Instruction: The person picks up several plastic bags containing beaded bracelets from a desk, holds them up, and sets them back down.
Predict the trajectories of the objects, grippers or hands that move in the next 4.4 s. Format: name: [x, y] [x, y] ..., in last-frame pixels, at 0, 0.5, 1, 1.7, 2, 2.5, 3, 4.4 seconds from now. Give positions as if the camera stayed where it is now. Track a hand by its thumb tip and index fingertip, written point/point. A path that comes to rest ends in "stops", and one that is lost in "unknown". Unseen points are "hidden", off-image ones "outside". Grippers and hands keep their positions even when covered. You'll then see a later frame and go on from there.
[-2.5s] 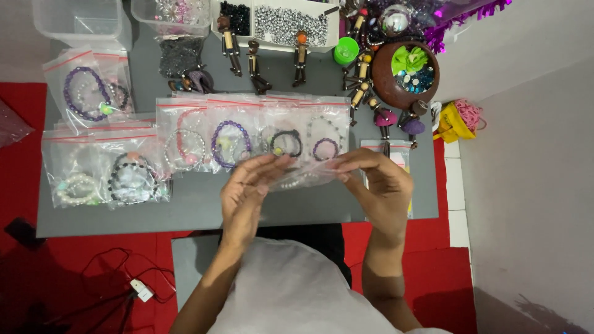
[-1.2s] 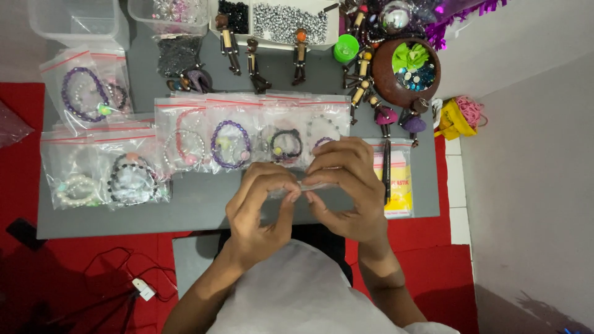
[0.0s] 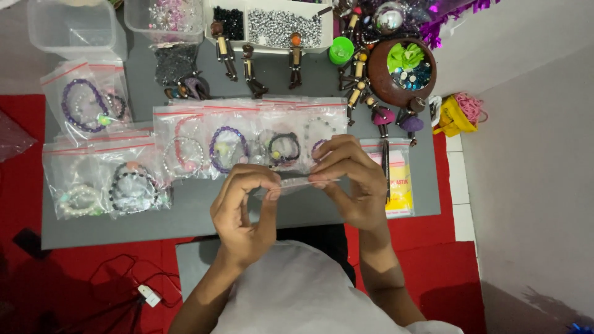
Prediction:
zip bag with white pearl bracelet: [295, 184] [293, 182] [288, 164] [290, 169] [298, 154] [309, 136] [316, 135] [325, 138]
zip bag with black-and-white bead bracelet: [134, 176] [134, 176] [134, 176] [134, 176] [134, 176] [134, 176] [134, 176] [152, 158]
left hand: [269, 181]/[278, 186] [258, 181]/[262, 182] [285, 195]/[285, 170] [280, 197]/[276, 164] [286, 186]/[281, 155] [285, 166]/[280, 135] [305, 182]/[311, 165] [139, 165]/[116, 174]
right hand: [311, 180]/[310, 180] [313, 178]/[311, 170] [305, 173]/[303, 163] [314, 183]/[314, 169] [311, 185]/[320, 163] [335, 152]/[334, 143] [328, 160]/[326, 151] [347, 183]/[342, 180]

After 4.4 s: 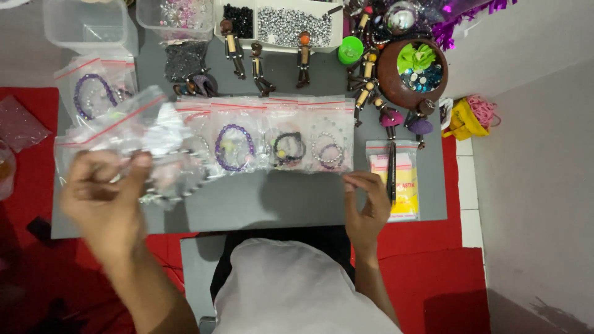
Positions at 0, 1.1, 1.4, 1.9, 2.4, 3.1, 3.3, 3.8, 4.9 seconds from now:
zip bag with black-and-white bead bracelet: [156, 150] [269, 138] [283, 134] stops
zip bag with black bracelet with orange bead: hidden [140, 164] [140, 164] [140, 163] [149, 164] [139, 133] [237, 137] [275, 131] [287, 132]
left hand: [144, 157]/[121, 165] [263, 141]/[246, 116] [279, 139]/[258, 101] [140, 160]/[84, 149] [138, 168]/[108, 170] [159, 157]/[123, 143] [252, 144]/[232, 118] [272, 150]/[259, 121] [241, 154]/[230, 130]
right hand: [351, 182]/[345, 179] [336, 185]/[337, 174] [346, 189]/[346, 179] [362, 185]/[360, 177] [359, 186]/[355, 180] [358, 185]/[354, 181] [351, 185]/[348, 179] [355, 185]/[352, 179] [353, 166]/[361, 152]

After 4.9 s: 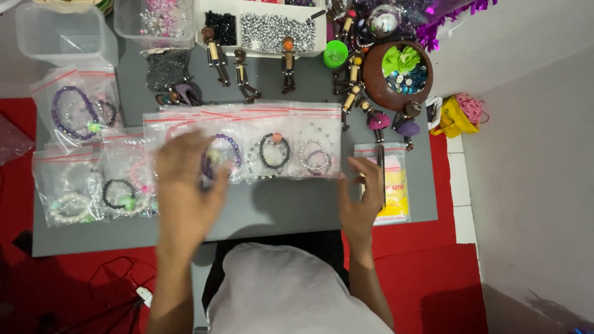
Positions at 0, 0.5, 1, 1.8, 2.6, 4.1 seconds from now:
zip bag with purple bracelet with green charm: [73, 108] [77, 104] [69, 106] [179, 143] stops
zip bag with silver bead bracelet: hidden hidden hidden [88, 106] [80, 101] [273, 162]
left hand: [228, 165]/[216, 141] [70, 125]/[30, 110] [66, 126]/[29, 109] [171, 153]/[148, 138] [41, 123]/[55, 120] [250, 137]/[240, 130]
right hand: [342, 172]/[350, 159] [359, 178]/[359, 172] [360, 176]/[359, 172] [352, 182]/[349, 177] [352, 180]/[349, 177] [331, 183]/[328, 179]

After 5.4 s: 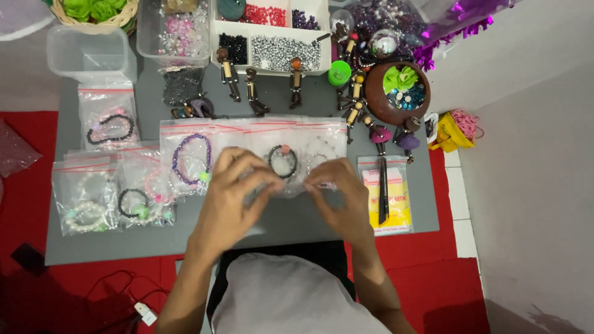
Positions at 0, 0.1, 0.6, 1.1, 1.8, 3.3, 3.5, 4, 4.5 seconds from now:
zip bag with silver bead bracelet: [292, 184] [297, 195] [295, 249] [295, 290] [321, 221] [318, 181] [306, 167] [287, 154] [294, 156]
left hand: [277, 186]/[280, 186] [286, 201]/[289, 202] [287, 241]/[295, 242] [270, 276]/[290, 264] [307, 242]/[307, 203] [291, 202]/[288, 179] [281, 176]/[281, 168] [269, 160]/[258, 150] [93, 124]/[69, 129]
right hand: [304, 186]/[305, 185] [296, 206]/[303, 189] [298, 243]/[297, 237] [318, 266]/[315, 265] [312, 230]/[302, 217] [339, 160]/[334, 159] [328, 140]/[327, 136] [353, 150]/[355, 140] [370, 179]/[367, 178]

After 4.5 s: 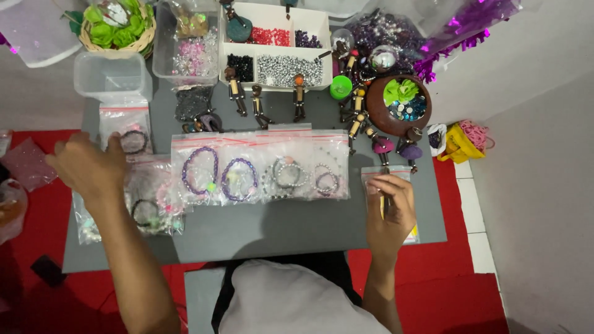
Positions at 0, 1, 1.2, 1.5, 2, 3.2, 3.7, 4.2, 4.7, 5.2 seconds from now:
zip bag with black bracelet with lilac bead: [125, 133] [135, 121] [209, 139] [285, 168] [306, 170] [299, 178] [288, 183] [277, 183] stops
left hand: [115, 137]/[92, 142] [148, 139]/[107, 129] [221, 170]/[182, 140] [279, 202]/[255, 163] [292, 191]/[274, 164] [309, 205]/[297, 171] [304, 198]/[295, 177] [301, 196]/[289, 183] [309, 199]/[298, 188] [290, 188]/[283, 174]
right hand: [373, 184]/[370, 184] [374, 193]/[372, 191] [324, 197]/[328, 179] [295, 190]/[297, 187] [301, 199]/[309, 192] [297, 201]/[298, 174] [305, 193]/[309, 192] [308, 198]/[308, 187] [310, 199]/[310, 196] [313, 198]/[316, 197]

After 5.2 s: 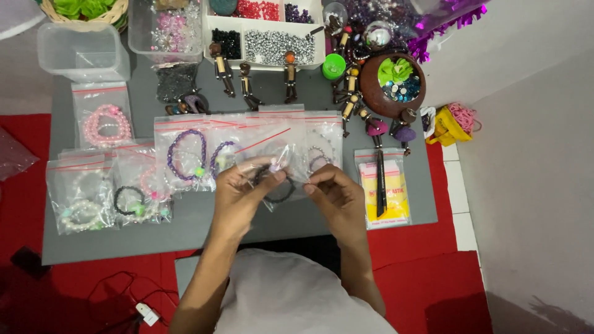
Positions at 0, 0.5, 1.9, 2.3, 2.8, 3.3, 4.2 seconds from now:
zip bag with black bracelet with lilac bead: [271, 168] [276, 158] [275, 151] [268, 165] [277, 165] [254, 148] [248, 150]
left hand: [282, 174]/[275, 160] [276, 162]/[274, 145] [280, 167]/[271, 144] [280, 167]/[271, 153] [286, 164]/[283, 155] [273, 152]/[265, 136] [261, 164]/[259, 145]
right hand: [306, 185]/[309, 183] [290, 194]/[298, 182] [301, 176]/[303, 176] [290, 191]/[298, 189] [313, 182]/[313, 178] [359, 176]/[352, 178] [357, 184]/[350, 185]

